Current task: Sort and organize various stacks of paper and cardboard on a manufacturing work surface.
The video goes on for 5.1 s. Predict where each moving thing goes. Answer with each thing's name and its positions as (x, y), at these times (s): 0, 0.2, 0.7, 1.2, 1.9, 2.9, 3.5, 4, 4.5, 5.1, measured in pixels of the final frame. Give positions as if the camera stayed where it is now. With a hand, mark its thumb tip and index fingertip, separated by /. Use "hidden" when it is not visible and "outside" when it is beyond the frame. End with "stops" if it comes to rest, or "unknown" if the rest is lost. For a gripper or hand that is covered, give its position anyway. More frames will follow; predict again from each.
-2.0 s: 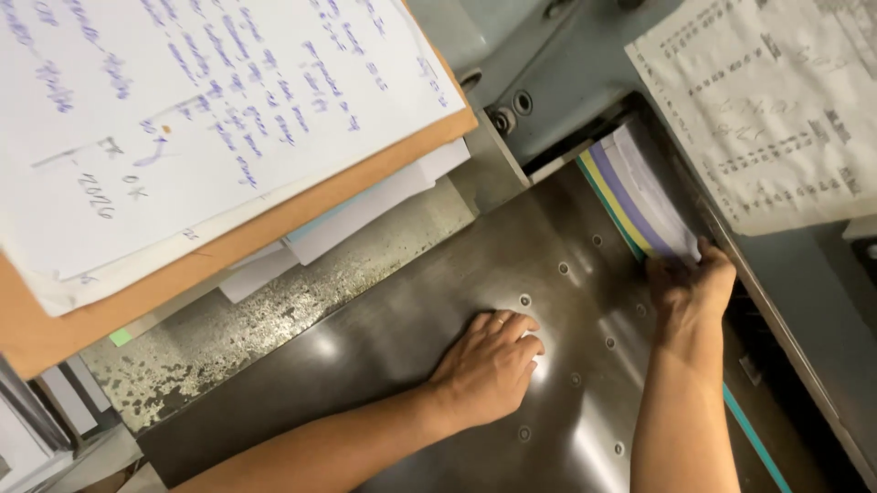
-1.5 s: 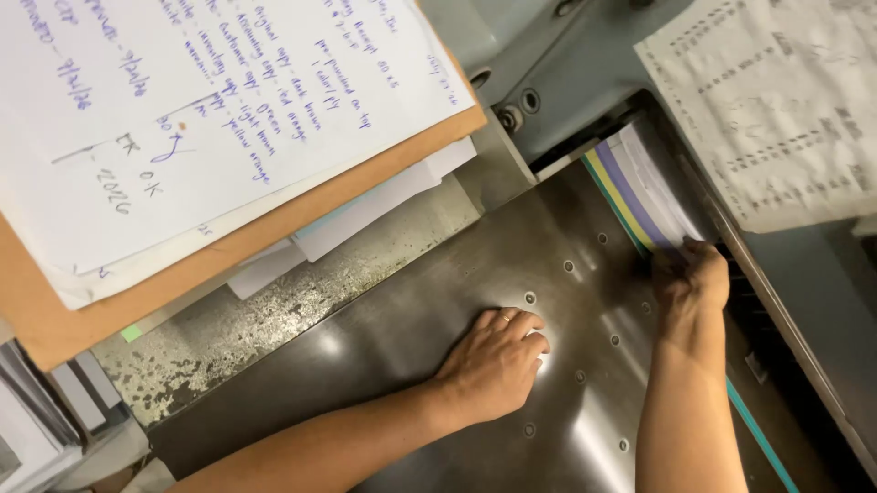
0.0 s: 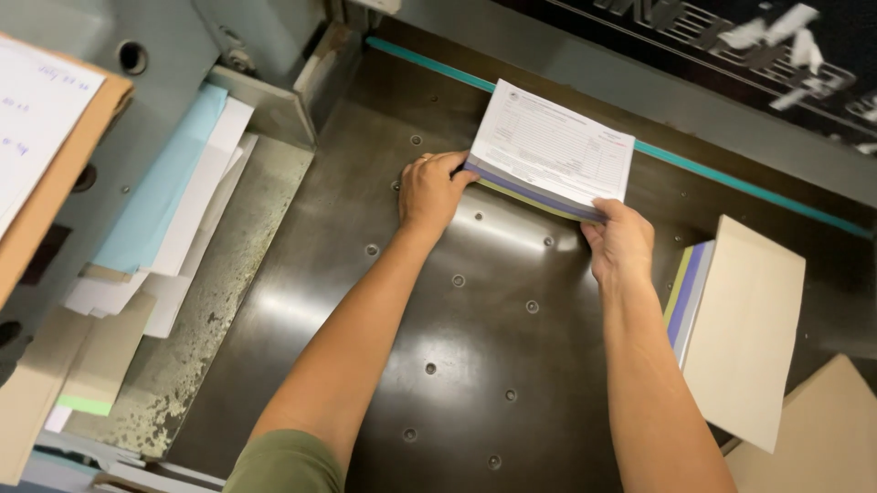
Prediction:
stack of printed forms with purple and yellow layers: (551, 148) (548, 154) (621, 186) hidden hidden (665, 147) hidden hidden hidden (655, 173)
long white and beige cardboard sheet: (744, 331) (744, 331) (744, 331) (744, 331) (744, 331) (744, 331) (744, 331) (744, 331) (744, 331) (786, 399)
left hand: (477, 173)/(470, 156) (471, 181)/(457, 151) (562, 174)/(553, 150) (604, 125)/(599, 111) (594, 149)/(584, 141) (626, 127)/(586, 95) (593, 130)/(586, 126) (594, 128)/(588, 125) (603, 134)/(595, 131) outside/(829, 460)
right hand: (601, 200)/(598, 195) (607, 200)/(600, 197) (662, 229)/(658, 223) (701, 187)/(699, 174) (655, 250)/(685, 249) outside (694, 182)/(708, 176) (680, 169)/(688, 160) (786, 254)/(791, 246) outside

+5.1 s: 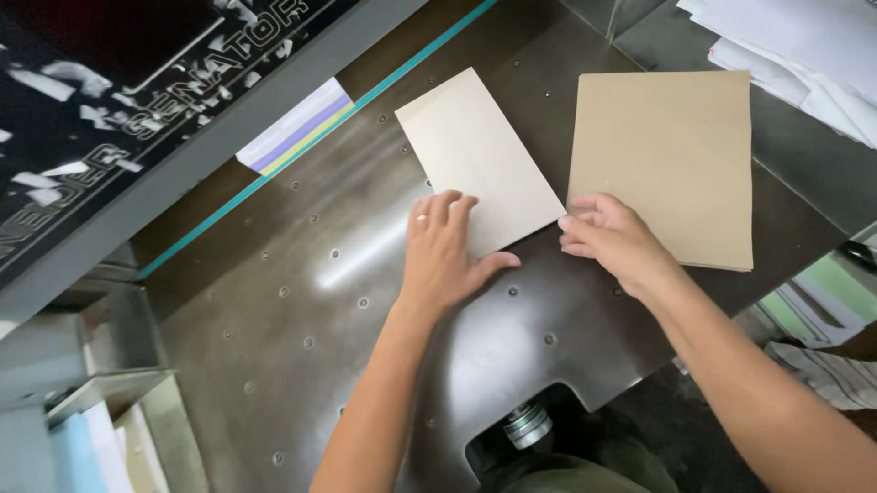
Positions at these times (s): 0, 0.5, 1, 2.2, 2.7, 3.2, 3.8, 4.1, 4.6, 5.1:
long white and beige cardboard sheet: (478, 160) (487, 157) (488, 169) (447, 370) (402, 303) (322, 153) hidden hidden hidden hidden
left hand: (506, 248)/(466, 197) (512, 245)/(497, 221) (511, 252)/(493, 234) (362, 446)/(356, 436) (323, 383)/(315, 356) (234, 203)/(239, 195) (143, 153)/(150, 133) (170, 160)/(175, 142) (244, 106)/(264, 90) (317, 462)/(306, 447)
right hand: (566, 220)/(570, 204) (569, 232)/(583, 195) (538, 244)/(528, 240) (529, 364)/(527, 352) (479, 305)/(479, 282) (373, 124)/(367, 110) (311, 57)/(306, 58) (306, 63)/(305, 60) (395, 193)/(384, 181) (636, 401)/(617, 378)

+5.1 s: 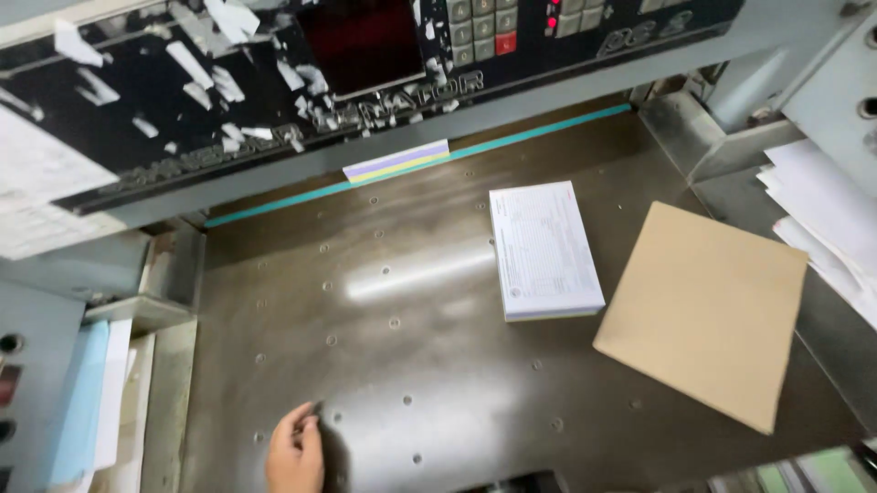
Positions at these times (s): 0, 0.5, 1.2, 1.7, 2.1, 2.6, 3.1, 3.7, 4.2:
stack of printed forms with purple and yellow layers: (396, 162) (396, 162) (396, 162) (396, 162) (396, 162) (396, 162) (400, 173) (375, 252) (361, 409)
long white and beige cardboard sheet: hidden (392, 140) (392, 140) (392, 140) (392, 140) (392, 140) (393, 155) (359, 217) (343, 367)
left hand: (310, 421)/(306, 405) (306, 447)/(303, 431) (314, 436)/(312, 422) (315, 447)/(310, 433) (299, 414)/(288, 400) (331, 219)/(307, 206) (339, 206)/(329, 194) (315, 273)/(300, 261) (315, 448)/(286, 429)
right hand: (618, 487)/(605, 459) (555, 430)/(557, 421) (551, 414)/(553, 411) (555, 432)/(558, 426) (538, 416)/(537, 405) (408, 192)/(410, 185) (433, 168)/(437, 167) (408, 258)/(409, 254) (417, 424)/(409, 393)

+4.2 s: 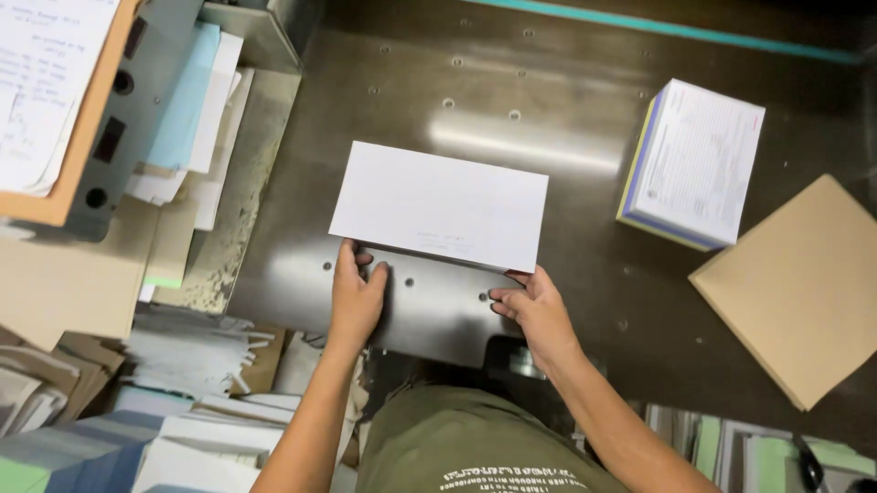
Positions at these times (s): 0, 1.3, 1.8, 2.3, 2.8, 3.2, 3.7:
stack of printed forms with purple and yellow layers: (438, 255) (452, 240) (448, 238) (449, 220) (454, 212) (469, 265) (459, 311)
long white and beige cardboard sheet: (441, 205) (683, 257) (854, 354) (817, 365) stops
left hand: (385, 266)/(357, 234) (375, 289)/(351, 256) (367, 275)/(356, 261) (381, 248)/(377, 240) (428, 264)/(429, 251) (420, 319)/(425, 302) (395, 375)/(415, 374)
right hand: (507, 298)/(505, 265) (736, 375)/(746, 354) (840, 460)/(855, 453) (793, 421)/(807, 411) (554, 216)/(522, 226) (552, 321)/(523, 315) (550, 379)/(512, 362)

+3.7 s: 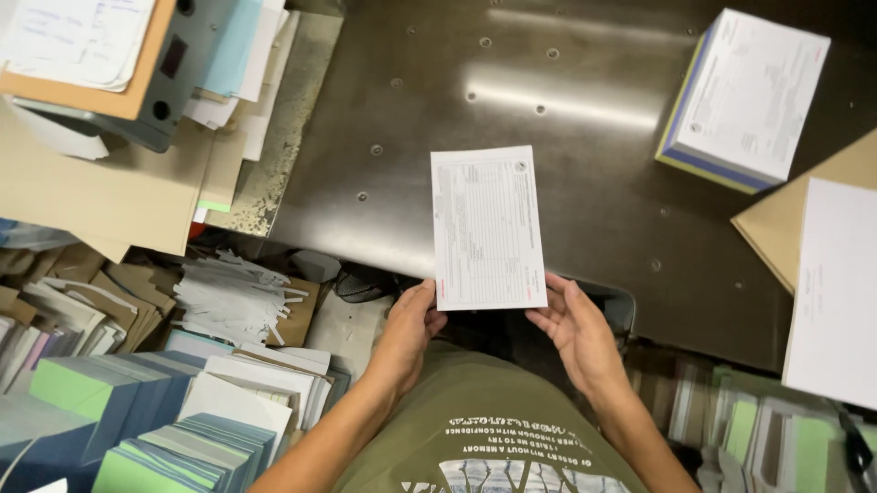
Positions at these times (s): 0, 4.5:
stack of printed forms with purple and yellow layers: (486, 229) outside
right hand: (575, 282)/(538, 274) (403, 79)/(398, 67)

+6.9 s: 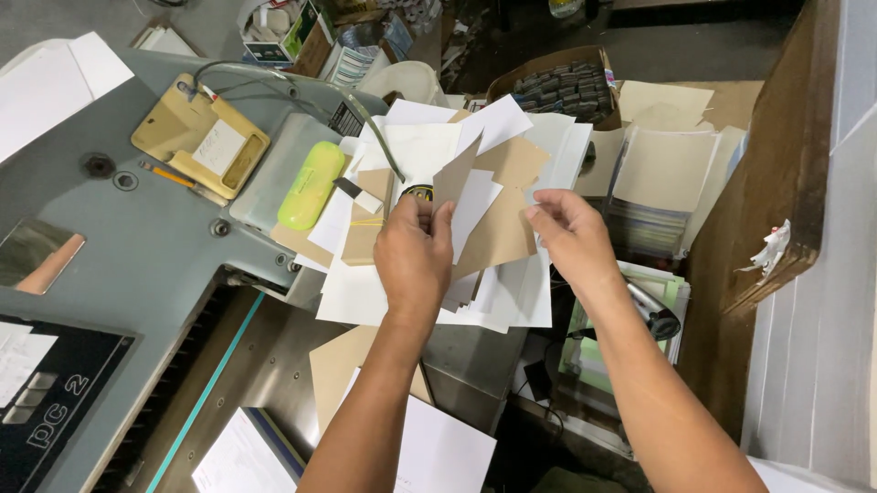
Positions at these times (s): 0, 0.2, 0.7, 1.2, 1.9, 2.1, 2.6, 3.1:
printed white document sheets: (455, 175) (456, 183) (490, 195) (513, 176) (590, 173) (500, 300) (474, 402) (452, 401)
left hand: (449, 204)/(435, 218) (458, 209)/(442, 222) (446, 243)/(452, 231) (431, 241)/(439, 221) (397, 230)/(403, 203) (386, 313)/(400, 287) (380, 411)/(402, 390) (365, 412)/(389, 390)
right hand: (530, 215)/(532, 200) (534, 200)/(533, 188) (507, 202)/(499, 182) (562, 179)/(546, 156) (671, 249)/(675, 220) (599, 320)/(588, 290) (547, 341)/(511, 347) (519, 357)/(493, 348)

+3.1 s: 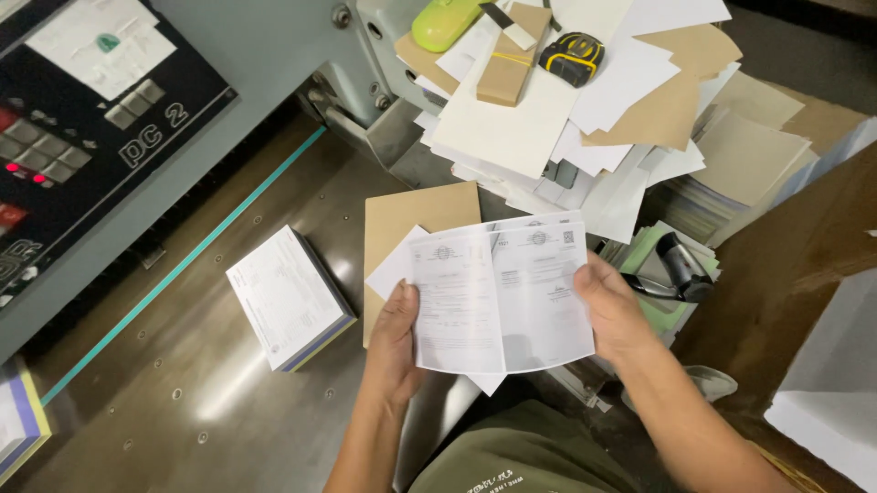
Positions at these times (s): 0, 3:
right hand: (587, 260)/(549, 252) (831, 44)/(804, 47)

